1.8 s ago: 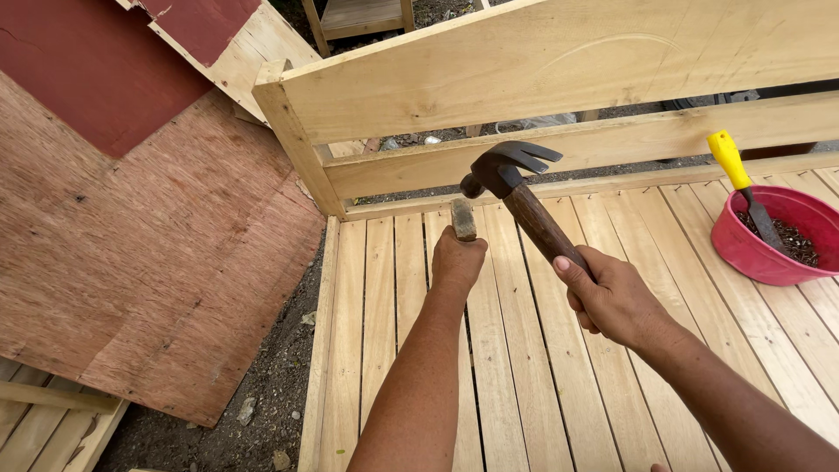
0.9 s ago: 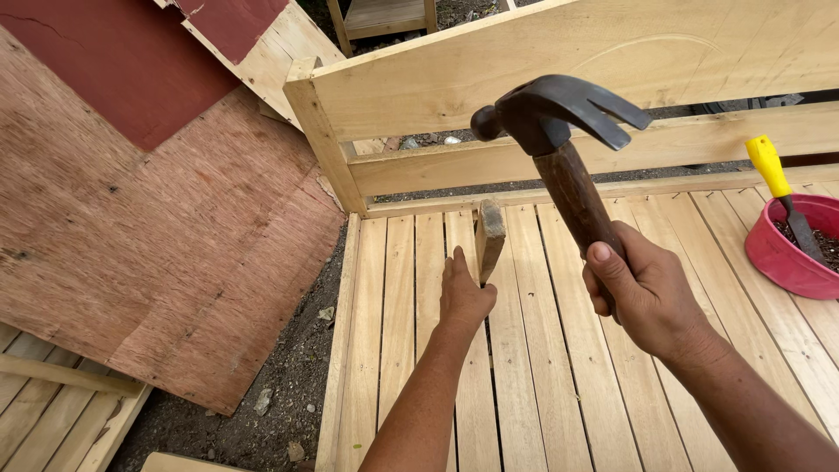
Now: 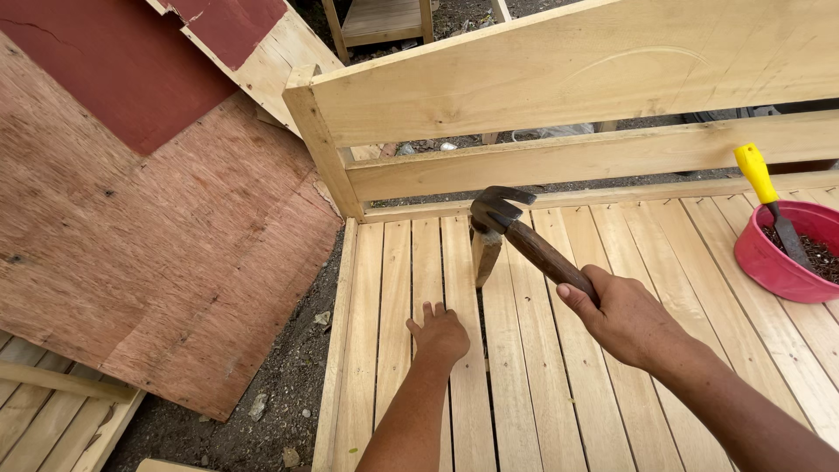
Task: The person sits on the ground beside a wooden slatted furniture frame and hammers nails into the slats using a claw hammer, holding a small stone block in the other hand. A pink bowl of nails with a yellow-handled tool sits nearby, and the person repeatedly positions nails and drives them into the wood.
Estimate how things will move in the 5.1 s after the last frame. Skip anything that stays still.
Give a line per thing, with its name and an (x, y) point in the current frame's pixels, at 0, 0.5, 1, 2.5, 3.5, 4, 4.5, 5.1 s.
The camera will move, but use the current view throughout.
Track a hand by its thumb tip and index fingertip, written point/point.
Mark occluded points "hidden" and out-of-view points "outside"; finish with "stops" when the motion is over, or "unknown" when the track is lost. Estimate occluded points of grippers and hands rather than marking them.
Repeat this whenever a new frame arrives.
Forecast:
claw hammer with wooden handle: (527, 243) (586, 169) (572, 233) (482, 235) (483, 231) (481, 233) (528, 281) (533, 287)
tapered wooden wedge block: (485, 256) (485, 256) hidden hidden hidden hidden (486, 258) (484, 312)
left hand: (451, 334)/(446, 308) (448, 335)/(448, 318) (505, 224)/(506, 213) (516, 278)/(520, 256) (517, 281)/(523, 261) (514, 283)/(520, 262) (476, 253)/(454, 216) (484, 281)/(483, 299)
right hand: (560, 274)/(586, 299) (606, 243)/(605, 266) (585, 261)/(583, 296) (496, 277)/(505, 272) (496, 262)/(508, 262) (489, 258)/(502, 265) (541, 295)/(528, 323) (539, 308)/(541, 332)

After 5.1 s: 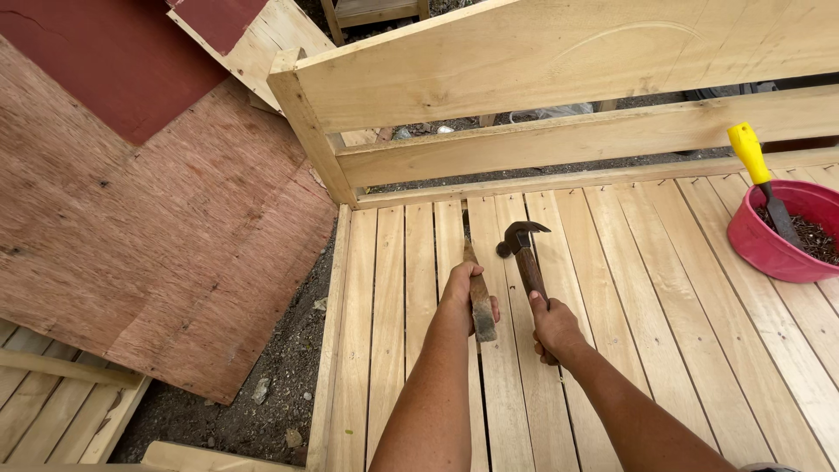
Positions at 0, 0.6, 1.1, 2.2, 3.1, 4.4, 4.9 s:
claw hammer with wooden handle: (528, 270) (529, 278) (539, 273) (547, 217) (540, 240) (568, 184) (560, 169)
tapered wooden wedge block: (478, 296) (474, 296) (473, 304) (487, 306) (500, 304) (493, 227) (487, 219)
left hand: (479, 266)/(479, 283) (474, 268)/(481, 286) (472, 272)/(483, 288) (490, 272)/(503, 286) (501, 272)/(499, 289) (518, 245)/(483, 197) (511, 234)/(481, 190)
right hand: (534, 291)/(536, 314) (538, 301)/(539, 324) (550, 287)/(546, 317) (565, 244)/(563, 272) (563, 260)/(561, 285) (579, 232)/(582, 262) (586, 227)/(592, 250)

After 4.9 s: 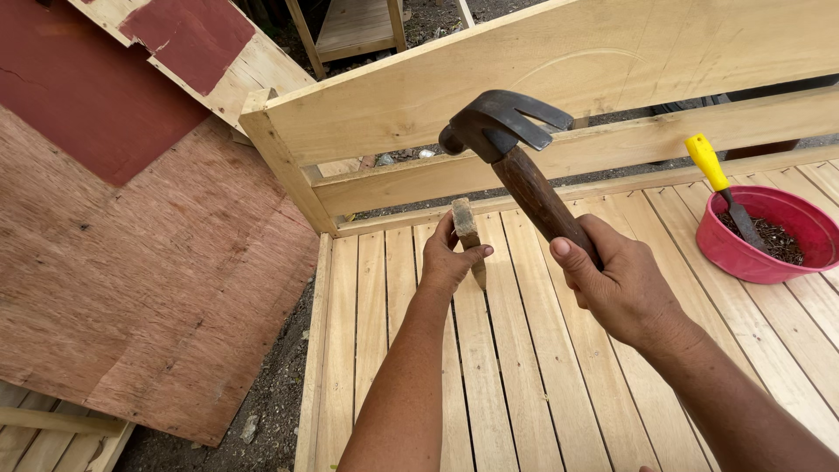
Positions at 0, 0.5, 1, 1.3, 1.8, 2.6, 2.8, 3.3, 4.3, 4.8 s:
claw hammer with wooden handle: (527, 187) (523, 225) (509, 239) (519, 231) (530, 194) (516, 241) (553, 239) (554, 289) (562, 299) (564, 342)
tapered wooden wedge block: (468, 239) (468, 243) (470, 249) (469, 244) (471, 246) (470, 252) (471, 250) (500, 231) (502, 242) (500, 258)
left hand: (491, 251)/(460, 210) (490, 256)/(456, 212) (489, 263)/(458, 219) (491, 260)/(456, 216) (491, 263)/(458, 219) (492, 268)/(457, 222) (471, 278)/(456, 228) (500, 242)/(485, 220) (537, 242)/(509, 207) (545, 255)/(530, 207)
right hand: (555, 242)/(565, 264) (552, 265)/(565, 295) (540, 279)/(559, 305) (541, 271)/(556, 295) (553, 250)/(563, 274) (545, 277)/(561, 310) (573, 267)/(579, 301) (570, 307)/(570, 335) (566, 305)/(565, 332) (546, 343)/(548, 356)

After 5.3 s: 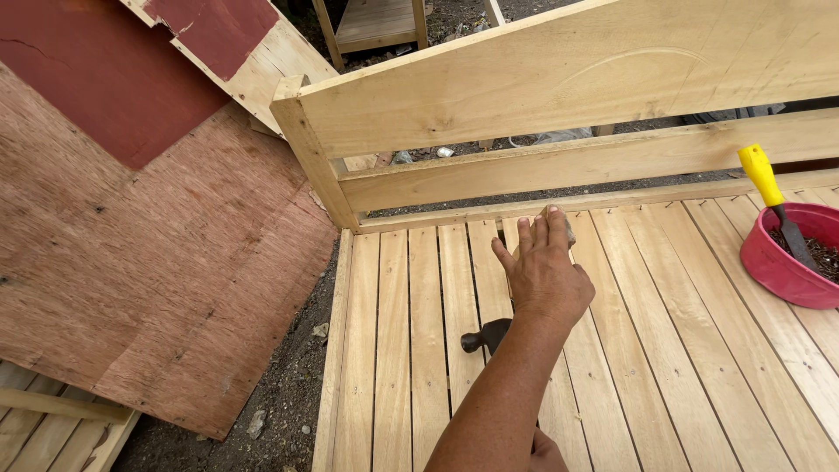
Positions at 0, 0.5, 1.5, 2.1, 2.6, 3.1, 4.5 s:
claw hammer with wooden handle: (496, 341) (501, 276) (502, 249) (505, 242) (504, 252) (522, 338) (587, 292)
tapered wooden wedge block: (561, 231) (537, 262) (540, 260) (545, 259) (539, 260) (506, 237) (549, 316)
left hand: (568, 272)/(550, 210) (617, 297)/(580, 218) (610, 278)/(587, 212) (610, 272)/(592, 214) (600, 265)/(583, 210) (494, 262)/(481, 226) (568, 300)/(532, 288)
right hand: (511, 410)/(508, 416) (497, 317)/(510, 322) (498, 272)/(512, 284) (507, 268)/(516, 284) (498, 272)/(509, 282) (559, 382)/(567, 375) (598, 338)/(614, 334)

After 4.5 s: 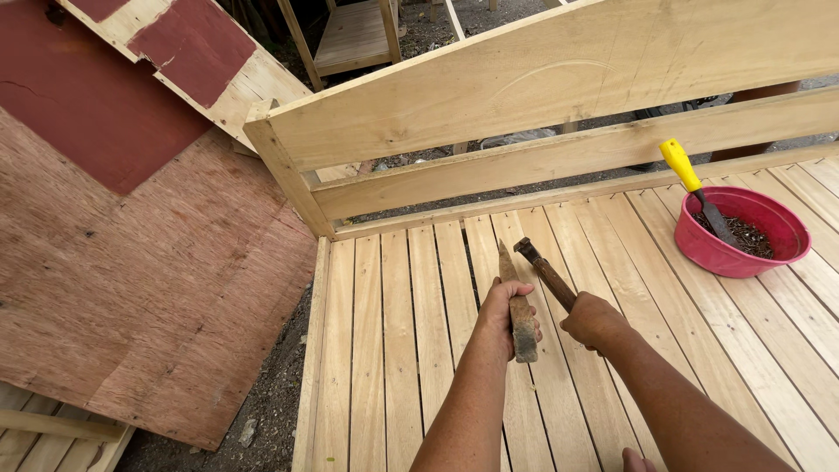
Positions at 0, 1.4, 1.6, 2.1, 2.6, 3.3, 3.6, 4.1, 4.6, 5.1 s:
claw hammer with wooden handle: (552, 282) (560, 283) (561, 284) (562, 284) (569, 185) (536, 241) (547, 220) (551, 229) (550, 237) (596, 171)
tapered wooden wedge block: (516, 305) (484, 246) (493, 244) (505, 249) (498, 243) (503, 255) (505, 244) (505, 247) (506, 250) (512, 234)
left hand: (530, 288)/(502, 282) (512, 244)/(476, 225) (521, 266)/(489, 221) (528, 279)/(507, 236) (519, 259)/(494, 221) (520, 263)/(496, 227) (524, 264)/(496, 222) (524, 267)/(495, 225) (525, 266)/(496, 225) (538, 251)/(497, 214)
right hand: (564, 324)/(579, 319) (560, 320)/(574, 322) (559, 323)/(575, 323) (561, 321)/(575, 321) (568, 253)/(585, 259) (561, 304)/(579, 301) (557, 290)/(580, 292) (566, 299)/(587, 297) (565, 309)/(587, 307) (589, 264)/(623, 269)

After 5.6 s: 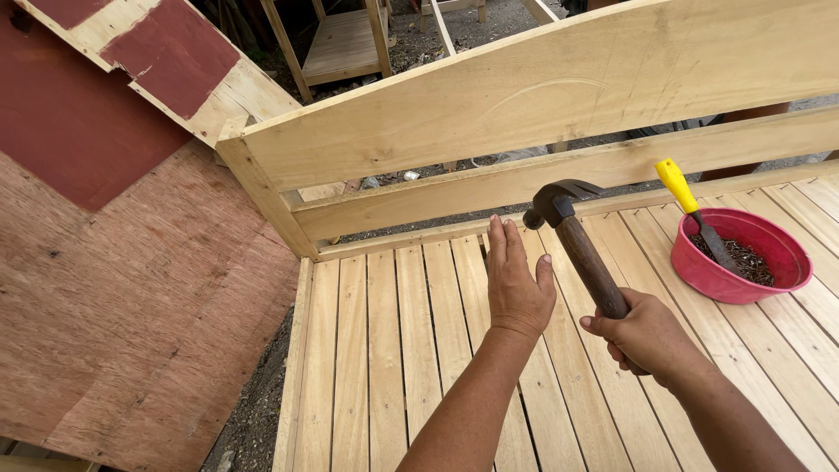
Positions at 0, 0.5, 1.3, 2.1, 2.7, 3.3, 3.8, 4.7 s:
claw hammer with wooden handle: (581, 256) (573, 311) (548, 315) (534, 300) (529, 329) (527, 329) (538, 332) (515, 323)
tapered wooden wedge block: hidden hidden (503, 254) (510, 265) (496, 254) (491, 261) (498, 266) (478, 265)
left hand: (545, 256)/(505, 219) (535, 265)/(513, 224) (511, 290)/(513, 252) (513, 307)/(526, 265) (505, 290)/(506, 249) (502, 289)/(505, 256) (515, 296)/(512, 268) (496, 294)/(493, 266)
right hand: (582, 320)/(599, 326) (580, 370)/(596, 371) (556, 360)/(567, 359) (537, 331)/(546, 329) (528, 379)/(541, 374) (525, 382)/(541, 377) (549, 366)/(549, 354) (523, 371)/(535, 359)

